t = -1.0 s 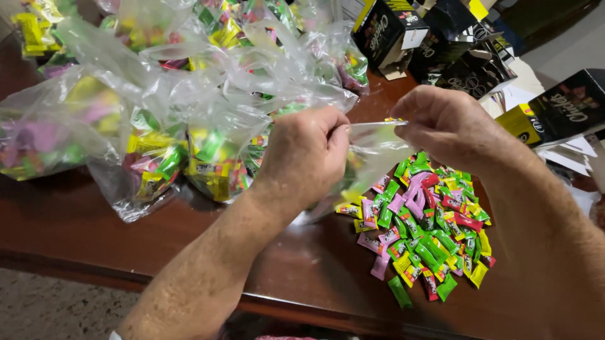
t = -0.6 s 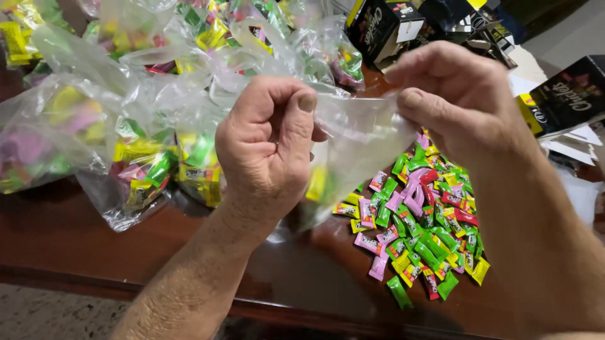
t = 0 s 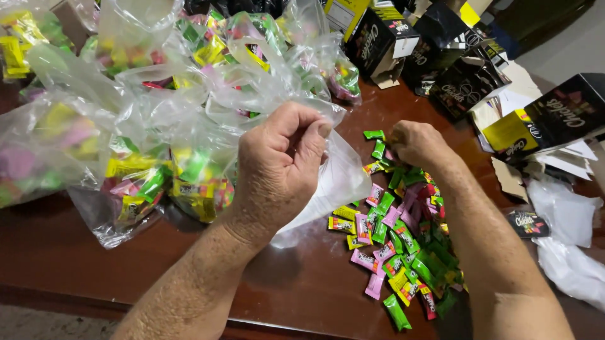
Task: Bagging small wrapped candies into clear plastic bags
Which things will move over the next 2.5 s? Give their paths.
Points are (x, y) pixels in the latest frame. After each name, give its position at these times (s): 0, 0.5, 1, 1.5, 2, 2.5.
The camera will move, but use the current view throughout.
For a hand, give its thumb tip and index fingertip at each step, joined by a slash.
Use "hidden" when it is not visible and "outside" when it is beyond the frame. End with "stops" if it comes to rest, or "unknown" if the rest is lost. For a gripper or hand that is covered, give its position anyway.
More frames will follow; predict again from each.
clear plastic bag with a few candies: (333, 184) (337, 188) (337, 190) (343, 187) (348, 193) (346, 200)
small handful of yellow and green wrapped candies: hidden (404, 126) (392, 120) (395, 121) (398, 122) (402, 124)
left hand: (324, 123)/(324, 135) (332, 134)/(329, 147) (329, 134)/(328, 143) (332, 134)/(331, 143) (338, 141)/(333, 151) (346, 168)/(346, 155)
right hand: (397, 147)/(389, 137) (402, 129)/(402, 124) (371, 123)/(380, 122) (361, 132)/(369, 127) (396, 123)/(386, 108) (393, 133)/(392, 134)

